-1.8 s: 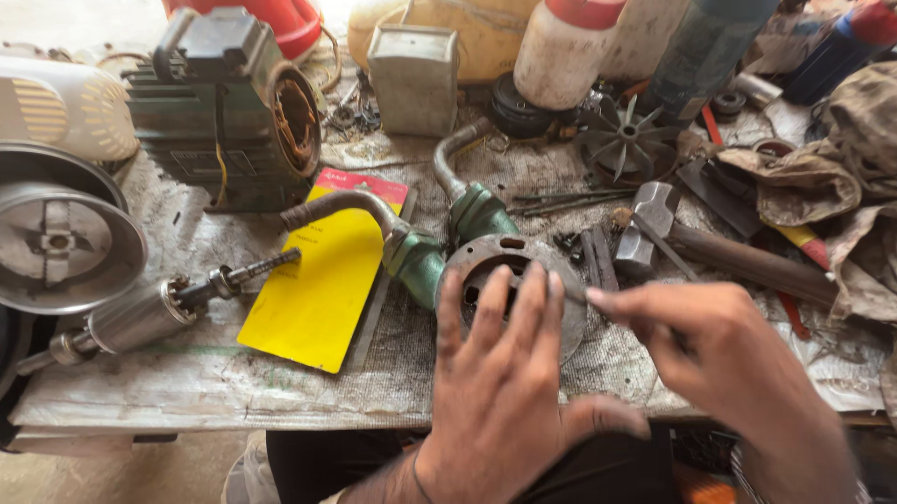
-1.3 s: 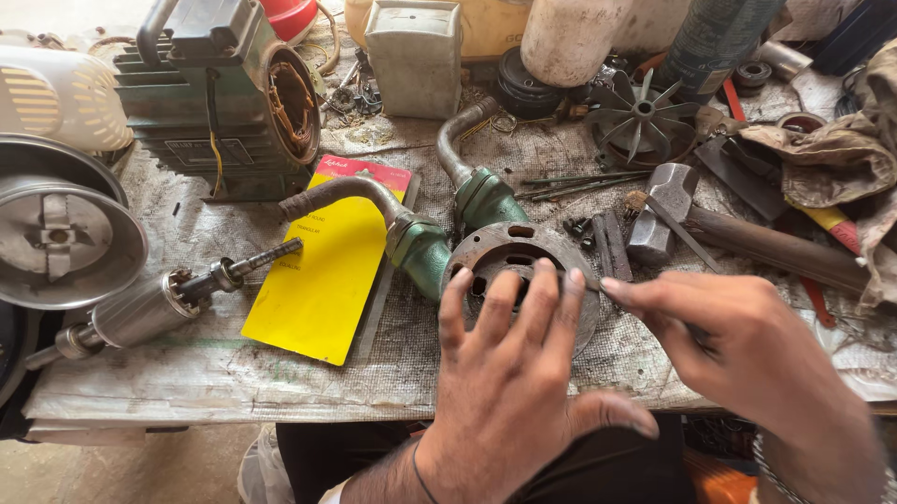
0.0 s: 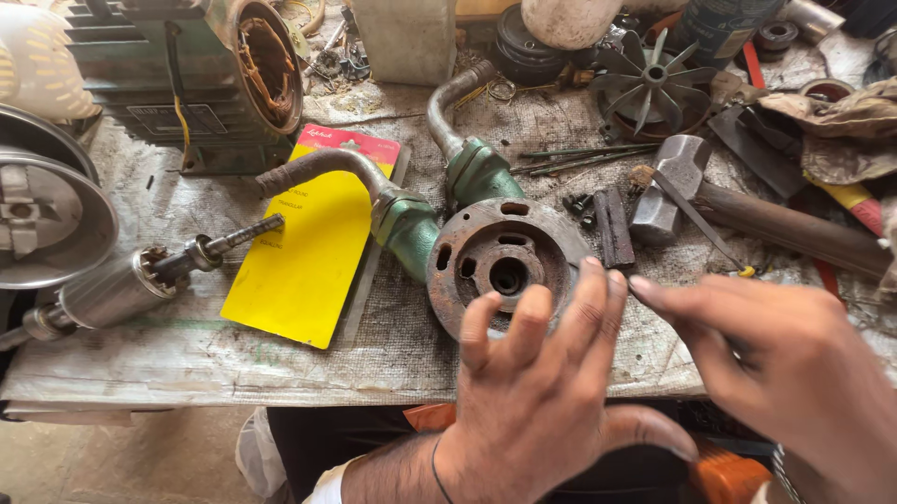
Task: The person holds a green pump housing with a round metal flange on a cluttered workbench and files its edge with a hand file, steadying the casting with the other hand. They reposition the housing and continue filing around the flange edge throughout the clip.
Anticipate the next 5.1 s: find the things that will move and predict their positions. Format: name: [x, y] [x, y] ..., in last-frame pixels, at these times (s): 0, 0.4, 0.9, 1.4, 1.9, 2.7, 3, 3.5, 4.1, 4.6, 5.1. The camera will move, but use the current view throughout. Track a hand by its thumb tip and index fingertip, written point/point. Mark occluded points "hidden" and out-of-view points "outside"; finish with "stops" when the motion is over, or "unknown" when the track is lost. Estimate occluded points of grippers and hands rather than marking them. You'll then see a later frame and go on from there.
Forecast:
green pump housing with round flange: [488, 241] [490, 241] [488, 242] [488, 242] [490, 241] [489, 243] [489, 242] [493, 240] [505, 238] stops
flat metal hand file: [634, 287] [632, 283] [634, 295] [630, 285] [626, 282] [615, 322] [615, 315] [642, 311] [629, 327] [649, 301] [658, 295]
left hand: [694, 444]/[602, 279] [714, 444]/[589, 281] [723, 464]/[599, 284] [724, 458]/[593, 280] [670, 420]/[564, 252] [585, 389]/[460, 169] [577, 396]/[483, 175] [593, 345]/[505, 197] [606, 348]/[505, 204] [614, 351]/[508, 198] [616, 350]/[509, 202]
right hand: [689, 330]/[648, 285] [696, 327]/[661, 287] [677, 346]/[638, 296] [682, 334]/[647, 285] [662, 319]/[635, 277] [653, 371]/[604, 305] [652, 367]/[618, 313] [677, 356]/[647, 309] [661, 367]/[622, 312] [684, 350]/[664, 300] [684, 321]/[673, 276]

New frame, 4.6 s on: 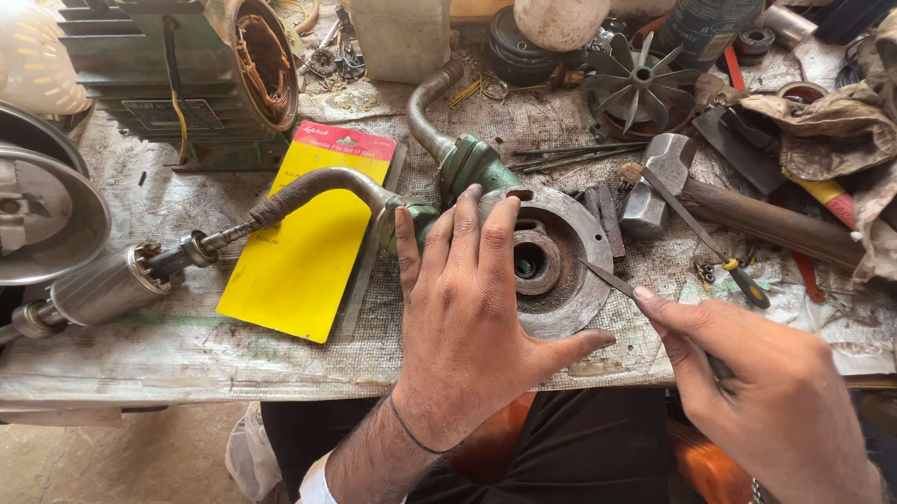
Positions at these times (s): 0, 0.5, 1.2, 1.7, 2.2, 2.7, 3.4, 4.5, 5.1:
flat metal hand file: [638, 295] [647, 289] [641, 290] [633, 295] [617, 291] [622, 297] [630, 305] [607, 292] [614, 301]
left hand: [606, 343]/[503, 195] [608, 342]/[504, 198] [604, 342]/[501, 198] [591, 353]/[594, 266] [587, 352]/[578, 259] [611, 360]/[579, 258] [627, 375]/[611, 280] [607, 361]/[562, 254] [655, 422]/[560, 260]
right hand: [672, 342]/[652, 294] [671, 314]/[661, 271] [662, 331]/[649, 273] [648, 323]/[662, 273] [646, 315]/[646, 285] [644, 329]/[642, 298] [636, 320]/[638, 287] [647, 345]/[628, 305] [648, 340]/[623, 298]

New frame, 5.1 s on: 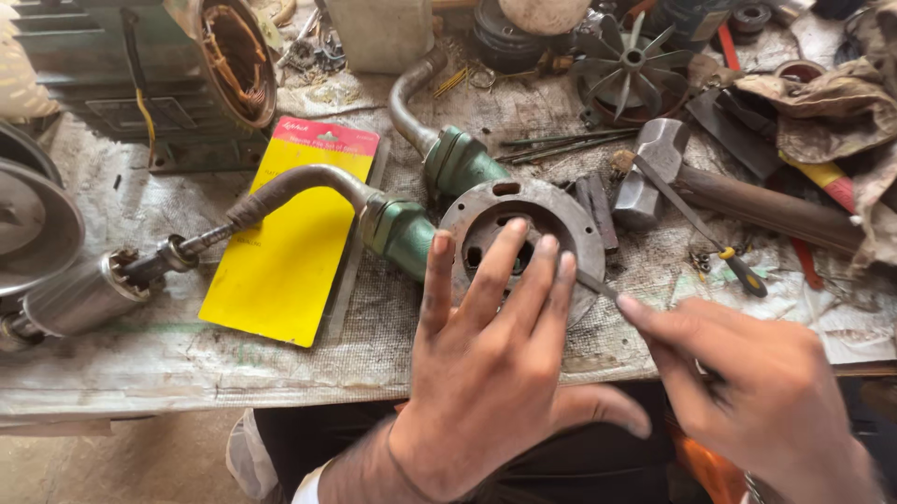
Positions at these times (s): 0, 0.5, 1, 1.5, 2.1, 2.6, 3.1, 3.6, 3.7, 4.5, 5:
flat metal hand file: [608, 293] [597, 281] [599, 276] [598, 283] [594, 256] [598, 276] [594, 266] [590, 294] [586, 270] [596, 270] [594, 245]
left hand: [651, 416]/[552, 253] [660, 422]/[549, 246] [658, 421]/[547, 248] [644, 432]/[542, 263] [657, 398]/[548, 237] [650, 428]/[542, 255] [657, 437]/[538, 256] [654, 454]/[537, 258] [646, 439]/[533, 258] [657, 428]/[541, 243] [680, 433]/[542, 241]
right hand: [644, 332]/[618, 290] [649, 337]/[612, 281] [646, 330]/[612, 276] [647, 335]/[598, 272] [657, 307]/[613, 261] [655, 307]/[622, 276] [667, 311]/[621, 269] [642, 332]/[603, 288] [648, 318]/[605, 273] [646, 293]/[598, 254] [657, 275]/[622, 244]

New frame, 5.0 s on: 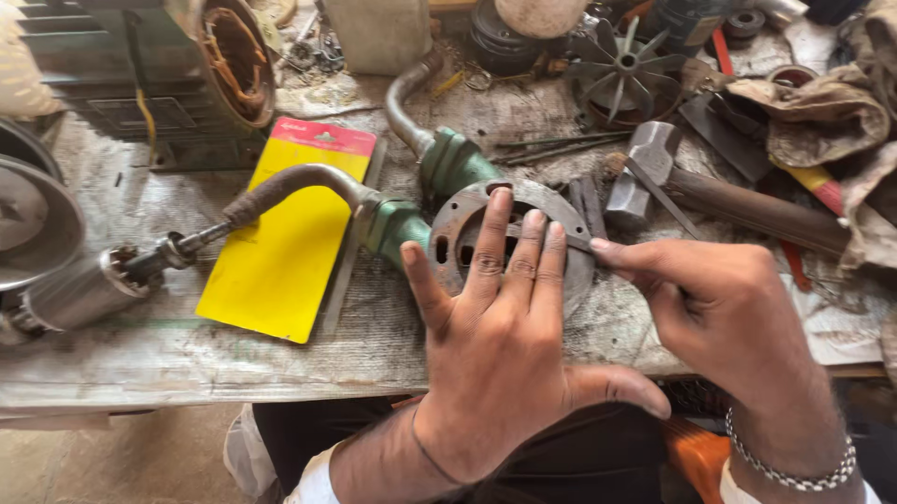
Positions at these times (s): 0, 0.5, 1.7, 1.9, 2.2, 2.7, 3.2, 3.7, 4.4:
flat metal hand file: [589, 246] [594, 270] [596, 283] [595, 281] [590, 289] [585, 275] [585, 308] [581, 287] [583, 300]
left hand: [670, 431]/[536, 242] [662, 447]/[541, 249] [658, 464]/[536, 258] [656, 467]/[533, 260] [647, 468]/[536, 264] [653, 462]/[534, 258] [652, 473]/[533, 263] [650, 452]/[525, 260] [621, 403]/[537, 268]
right hand: [651, 276]/[616, 245] [662, 294]/[612, 265] [661, 313]/[604, 283] [654, 316]/[616, 283] [640, 330]/[598, 282] [647, 331]/[607, 285] [623, 338]/[584, 292] [645, 339]/[606, 293] [643, 346]/[604, 301]

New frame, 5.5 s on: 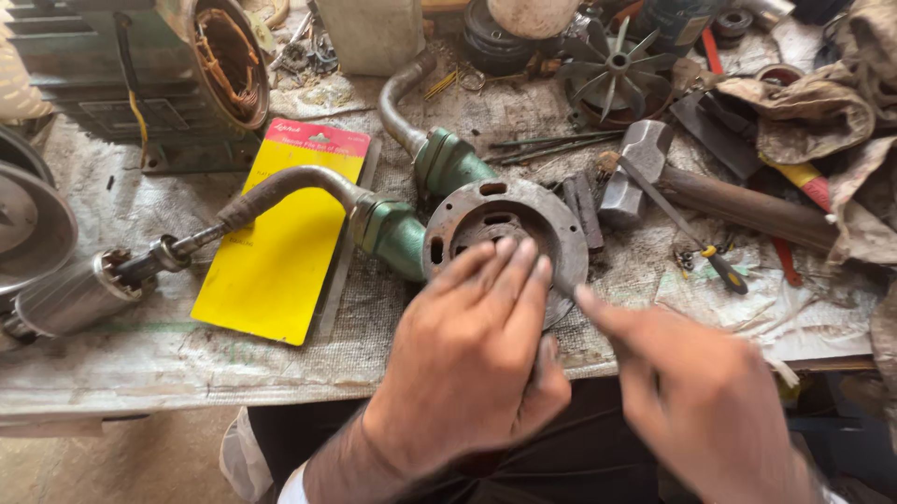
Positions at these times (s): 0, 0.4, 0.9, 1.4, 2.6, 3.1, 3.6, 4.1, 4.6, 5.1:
flat metal hand file: [573, 291] [579, 314] [575, 316] [574, 306] [574, 307] [577, 281] [582, 298] [587, 272] [588, 269] [581, 284]
left hand: [548, 348]/[535, 262] [539, 365]/[530, 278] [541, 361]/[535, 276] [541, 360]/[529, 276] [551, 354]/[535, 267] [556, 348]/[537, 264] [553, 349]/[534, 267] [568, 333]/[541, 243] [566, 328]/[537, 243] [558, 344]/[533, 260]
right hand: [627, 340]/[590, 296] [621, 357]/[592, 313] [616, 356]/[577, 301] [619, 352]/[590, 305] [613, 344]/[589, 303] [628, 336]/[604, 296] [628, 335]/[599, 297] [641, 309]/[606, 267] [635, 301]/[606, 271] [639, 320]/[608, 291]

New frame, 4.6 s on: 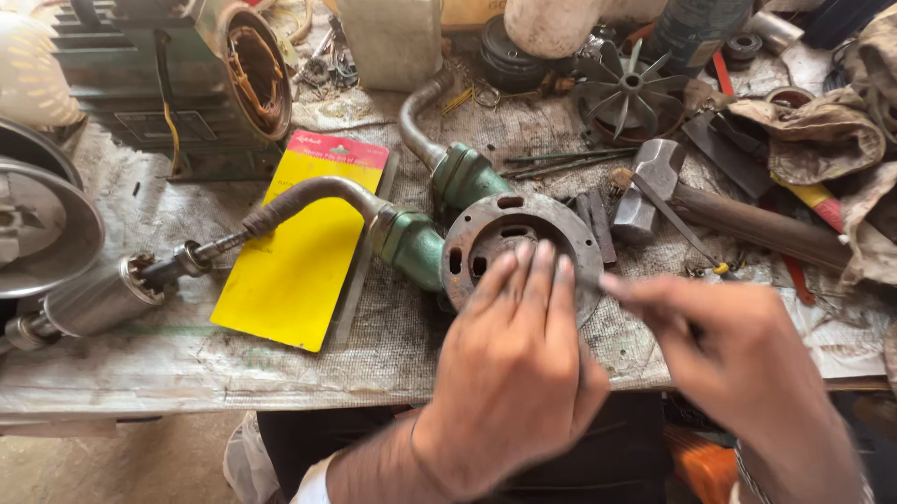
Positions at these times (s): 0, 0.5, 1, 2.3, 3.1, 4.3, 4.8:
left hand: [578, 341]/[550, 257] [569, 357]/[545, 273] [568, 346]/[544, 264] [571, 342]/[549, 254] [581, 345]/[553, 259] [599, 338]/[549, 256] [510, 363]/[467, 195]
right hand: [645, 316]/[616, 286] [649, 335]/[618, 305] [641, 339]/[603, 295] [630, 325]/[593, 283] [650, 330]/[614, 296] [663, 293]/[606, 263] [654, 319]/[611, 287]

